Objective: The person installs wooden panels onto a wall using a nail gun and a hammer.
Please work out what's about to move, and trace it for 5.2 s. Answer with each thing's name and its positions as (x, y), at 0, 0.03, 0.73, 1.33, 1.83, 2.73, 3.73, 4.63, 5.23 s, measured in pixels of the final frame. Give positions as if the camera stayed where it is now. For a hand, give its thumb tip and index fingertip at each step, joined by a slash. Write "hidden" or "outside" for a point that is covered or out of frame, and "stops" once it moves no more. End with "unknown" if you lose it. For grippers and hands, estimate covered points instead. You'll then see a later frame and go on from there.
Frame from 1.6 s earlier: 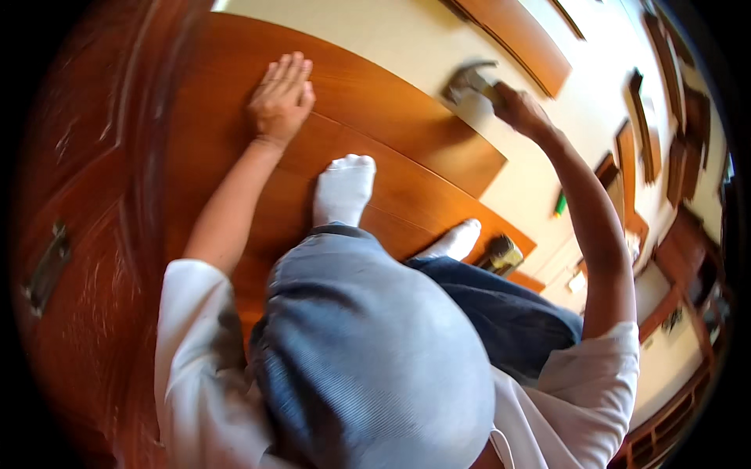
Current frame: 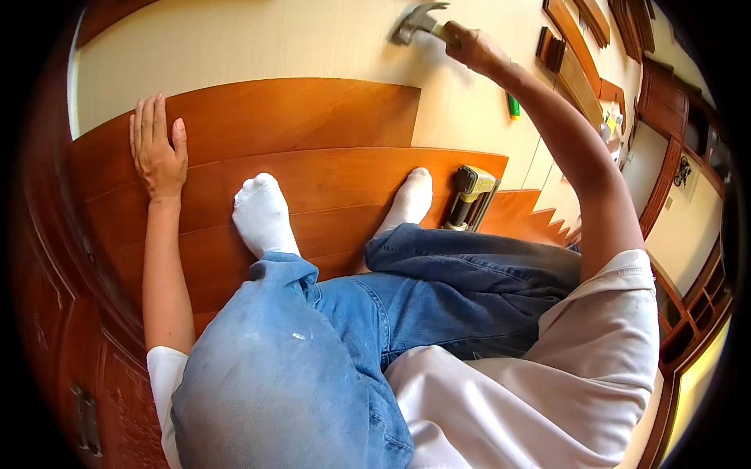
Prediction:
claw hammer with yellow handle: (448, 35) (449, 39) (373, 44) (314, 32) (325, 17) (340, 20) stops
left hand: (174, 116)/(161, 91) (174, 116)/(162, 91) (182, 110)/(171, 90) (183, 110)/(171, 89) (180, 112)/(162, 95) (191, 104)/(169, 92) (140, 102)/(142, 74) (519, 115)/(530, 113) (518, 112)/(531, 109)
right hand: (446, 54)/(442, 42) (447, 55)/(443, 43) (382, 52)/(378, 39) (314, 42)/(323, 25) (318, 26)/(319, 11) (287, 86)/(290, 81) (514, 164)/(513, 166) (527, 174)/(535, 176) (531, 155)/(541, 162)

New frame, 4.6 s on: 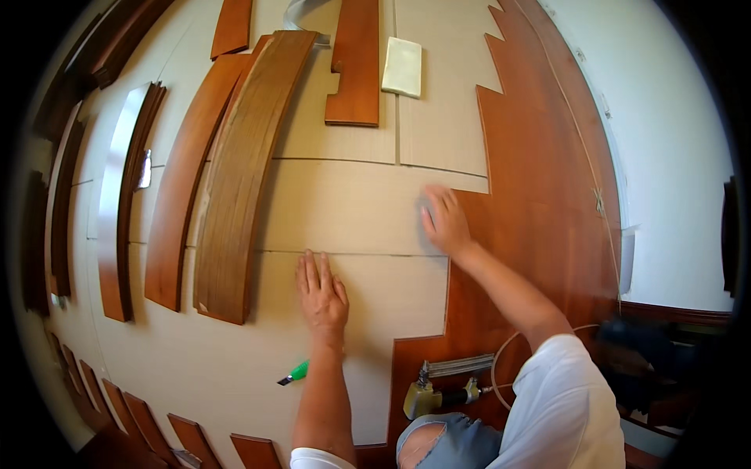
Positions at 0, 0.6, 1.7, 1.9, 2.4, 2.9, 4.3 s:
cream rectangular tapping block: (402, 67) (396, 124) (391, 276) (364, 324) outside outside outside
left hand: (333, 277)/(323, 254) (330, 282)/(317, 257) (387, 303)/(369, 260) (366, 343)/(344, 307) outside outside outside
right hand: (425, 211)/(427, 190) (391, 197)/(401, 163) (453, 253)/(453, 239) (453, 242)/(454, 226) (346, 265)/(339, 247) (281, 453)/(250, 464) (244, 448)/(211, 457)

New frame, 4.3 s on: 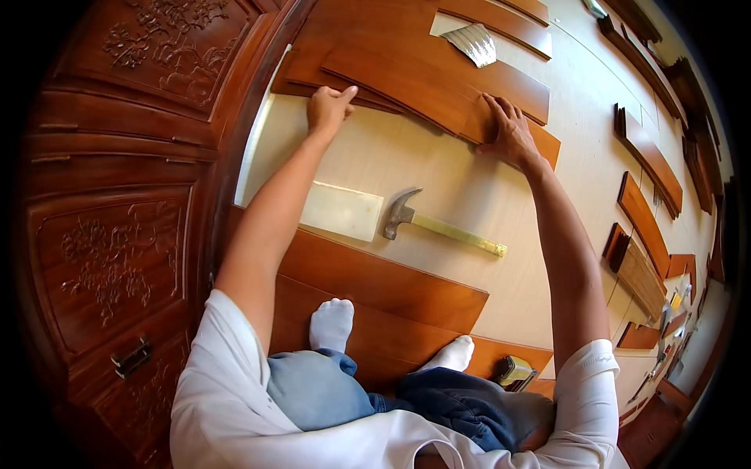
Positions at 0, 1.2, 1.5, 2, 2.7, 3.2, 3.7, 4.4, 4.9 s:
claw hammer with yellow handle: (444, 230) (427, 176) (355, 140) (345, 147) (424, 154) (422, 168) (459, 190) (482, 223) (482, 223)
cream rectangular tapping block: (338, 211) (295, 197) (299, 194) (297, 198) (362, 210) (361, 209) (378, 213) (362, 224) (362, 224)
long brown wooden plank: (475, 129) (436, 136) stops
left hand: (361, 91)/(348, 101) (332, 239)/(318, 210) (343, 244)/(324, 208) (341, 251)/(320, 212) (404, 278)/(391, 235) (409, 280)/(394, 238) (411, 284)/(408, 243) (309, 209)/(289, 187) (306, 189)/(297, 168)
right hand: (484, 149)/(487, 94) (438, 182)/(448, 178) (368, 146)/(371, 142) (365, 150)/(366, 146) (437, 163)/(437, 160) (444, 167)/(437, 163) (471, 196)/(479, 189) (508, 223)/(514, 216) (512, 284)/(515, 281)

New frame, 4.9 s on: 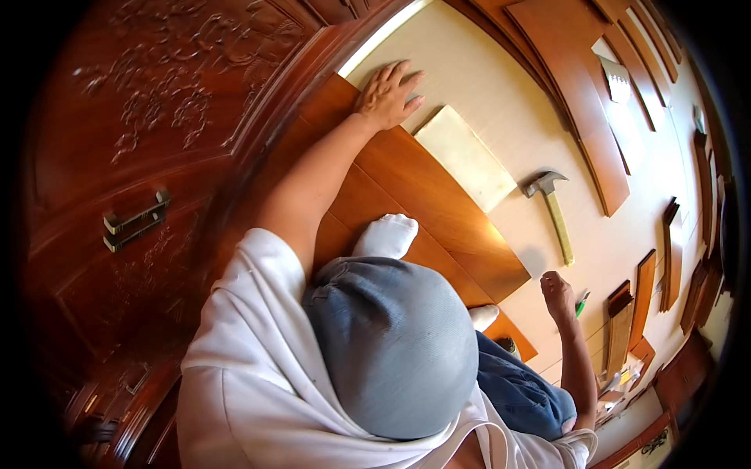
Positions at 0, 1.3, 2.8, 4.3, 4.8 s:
reddish-brown wooden plank: (428, 188) (420, 184) (431, 199) (435, 203) (436, 205)
left hand: (419, 97)/(421, 72) (412, 92)/(416, 75) (399, 103)/(386, 103) (397, 129)/(378, 107) (389, 124)/(369, 105)
right hand: (543, 279)/(545, 278) (509, 248)/(513, 246) (506, 251)/(512, 251) (509, 254)/(513, 254) (513, 264)/(517, 266)

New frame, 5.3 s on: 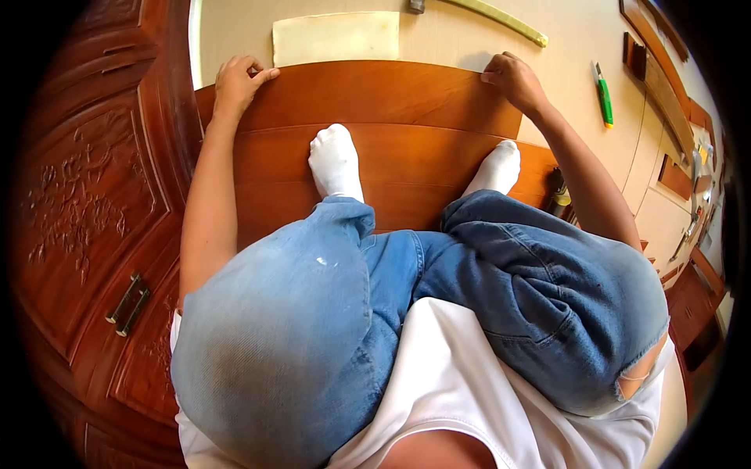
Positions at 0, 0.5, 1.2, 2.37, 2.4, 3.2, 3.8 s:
claw hammer with yellow handle: (481, 9) (481, 9) (481, 9) (481, 9) (481, 9) (434, 43) (443, 24)
cream rectangular tapping block: (336, 38) (336, 38) (336, 38) (336, 38) (336, 38) (338, 35) (344, 21)
left hand: (277, 72)/(256, 71) (282, 68)/(258, 72) (284, 66)/(259, 71) (285, 66)/(259, 72) (285, 66)/(259, 72) (306, 62)/(283, 53) (319, 58)/(299, 50)
right hand: (486, 76)/(491, 74) (490, 77)/(497, 79) (489, 76)/(497, 78) (487, 52)/(493, 52) (486, 44)/(492, 42) (414, 38)/(430, 39) (425, 21)/(439, 21)

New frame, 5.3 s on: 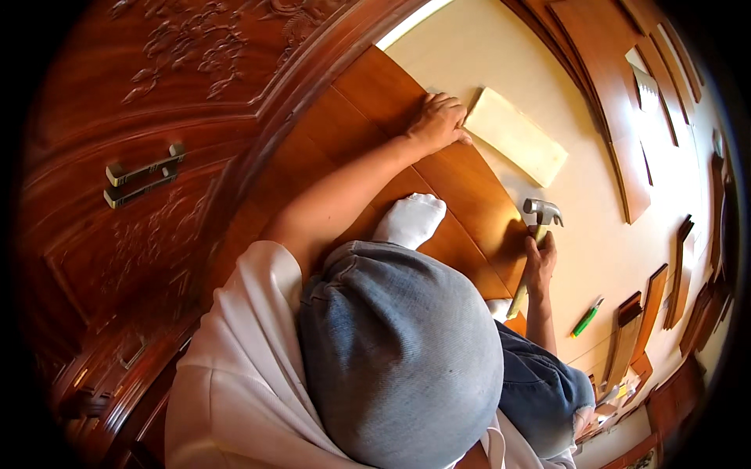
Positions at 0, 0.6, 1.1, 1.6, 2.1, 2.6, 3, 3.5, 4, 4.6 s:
claw hammer with yellow handle: (534, 246) (532, 249) (535, 248) (533, 246) (515, 227) (543, 241) (561, 220) (583, 190) (562, 151) (577, 184)
cream rectangular tapping block: (516, 136) (516, 136) (516, 136) (516, 136) (506, 133) (505, 149) (500, 151) (501, 150) (501, 150) (515, 130)
left hand: (471, 141)/(456, 125) (467, 140)/(452, 123) (470, 142)/(456, 124) (468, 137)/(452, 120) (458, 116)/(494, 91) (480, 135)/(504, 117) (478, 156)/(496, 142) (478, 158)/(497, 145) (483, 163)/(502, 148) (487, 133)/(510, 114)
right hand: (530, 238)/(530, 235) (528, 237)/(530, 232) (532, 236)/(533, 230) (525, 233)/(528, 228) (500, 221)/(512, 220) (536, 231)/(539, 230) (593, 157)/(593, 151) (553, 134)/(555, 134) (553, 150)/(558, 156) (569, 275)/(571, 278)

